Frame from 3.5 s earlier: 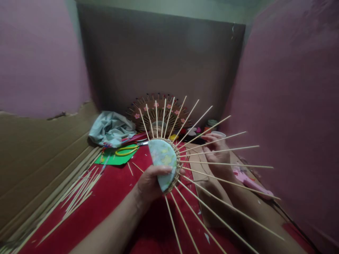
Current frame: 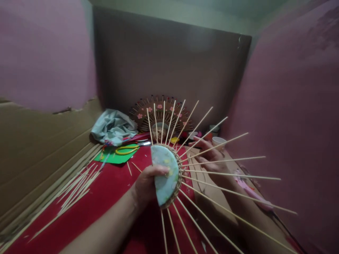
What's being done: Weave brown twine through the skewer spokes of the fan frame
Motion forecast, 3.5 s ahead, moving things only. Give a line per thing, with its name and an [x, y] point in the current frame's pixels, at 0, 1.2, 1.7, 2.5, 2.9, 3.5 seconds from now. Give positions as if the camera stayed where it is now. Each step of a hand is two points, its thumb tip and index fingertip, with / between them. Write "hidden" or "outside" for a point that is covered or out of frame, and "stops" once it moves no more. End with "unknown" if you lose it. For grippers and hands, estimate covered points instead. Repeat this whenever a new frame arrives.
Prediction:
skewer fan frame with pale blue half-round base: [168, 169] [174, 168] [172, 165] [175, 154] [192, 165] [199, 171]
brown twine: [193, 157] hidden hidden hidden hidden [173, 160]
left hand: [167, 171]/[176, 168] [177, 169]/[181, 163] [174, 166]/[177, 159] [175, 165]/[174, 150] unknown

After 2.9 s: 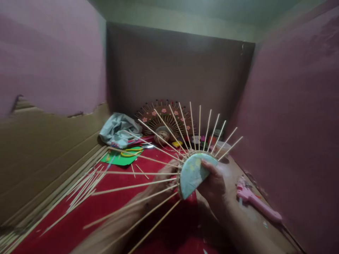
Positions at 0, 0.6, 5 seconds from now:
skewer fan frame with pale blue half-round base: [194, 169] [201, 176] [209, 163]
brown twine: hidden [176, 164] [167, 168]
right hand: [201, 162]/[199, 158] [206, 165]/[204, 163] [215, 155]/[214, 150]

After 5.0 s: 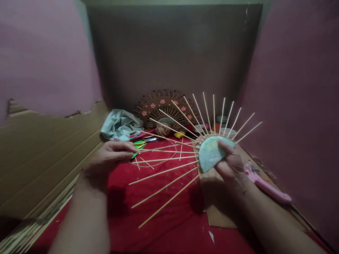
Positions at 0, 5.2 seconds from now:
skewer fan frame with pale blue half-round base: [211, 150] [196, 141]
brown twine: [167, 158] [163, 150]
left hand: [133, 156]/[134, 153] [173, 177]/[171, 182]
right hand: [217, 141]/[216, 136] [194, 140]/[194, 133]

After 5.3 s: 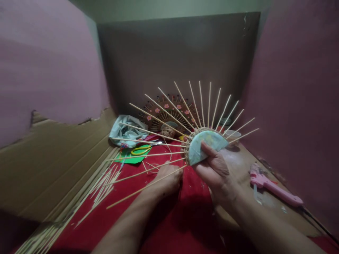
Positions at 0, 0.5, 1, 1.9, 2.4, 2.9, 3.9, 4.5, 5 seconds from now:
skewer fan frame with pale blue half-round base: [204, 143] [207, 146] [212, 143] [212, 134] [202, 135] [207, 136] [208, 135] [213, 135] [207, 137]
brown twine: [171, 154] [170, 154] [170, 157] [166, 163] [169, 156] [174, 169] [172, 166] [172, 172] [172, 172]
left hand: [179, 178]/[179, 183] [170, 164]/[168, 170] [162, 164]/[158, 169] [148, 174]/[148, 178] [171, 168]/[172, 169] [166, 168]/[174, 161] [170, 164]/[171, 160] [126, 183]/[133, 182] [162, 170]/[162, 158]
right hand: [201, 143]/[201, 136] [205, 146]/[205, 139] [208, 142]/[207, 137] [206, 132]/[206, 127] [198, 134]/[196, 127] [201, 135]/[201, 130] [201, 135]/[202, 130] [206, 133]/[206, 126] [201, 135]/[201, 130]

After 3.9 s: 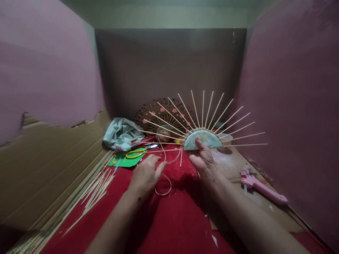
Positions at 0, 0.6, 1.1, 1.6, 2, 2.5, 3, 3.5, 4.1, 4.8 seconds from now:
skewer fan frame with pale blue half-round base: [202, 139] [206, 138] [201, 140] [196, 144] [192, 145] [187, 149] [187, 149] [186, 150] [178, 148] [164, 139]
brown twine: [167, 169] [167, 175] [167, 175] [173, 161] [168, 178] [168, 176] [167, 176] [167, 177] [167, 178] [165, 174]
left hand: [166, 168]/[166, 164] [121, 187]/[128, 186] [157, 173]/[158, 161] [180, 156]/[180, 160] [173, 156]/[169, 161] [168, 157]/[168, 156] [168, 158]/[169, 159] [167, 160]/[164, 164] [161, 154]/[156, 163] [150, 150]/[145, 157]
right hand: [196, 138]/[197, 134] [200, 137]/[200, 130] [195, 139]/[195, 134] [190, 143]/[191, 138] [187, 145]/[188, 144] [180, 152]/[179, 150] [180, 154]/[179, 151] [178, 155]/[179, 154] [171, 164]/[171, 161] [171, 168]/[170, 162]

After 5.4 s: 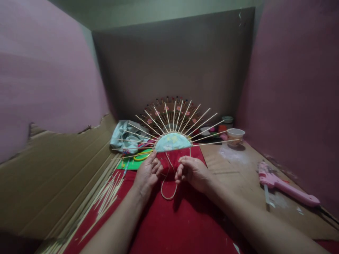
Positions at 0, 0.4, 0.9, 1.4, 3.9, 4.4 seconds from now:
skewer fan frame with pale blue half-round base: [173, 140] [174, 141] [175, 141] [198, 150] [186, 158] [189, 154]
brown twine: [173, 171] [173, 170] [173, 170] [167, 158] hidden [161, 161]
left hand: [158, 151]/[155, 158] [159, 151]/[155, 158] [159, 151]/[156, 160] [178, 161]/[178, 167] unknown
right hand: [182, 162]/[181, 162] [186, 163]/[187, 163] [180, 164]/[179, 162] [183, 159]/[182, 159] [183, 175]/[176, 173] [184, 170]/[180, 169]

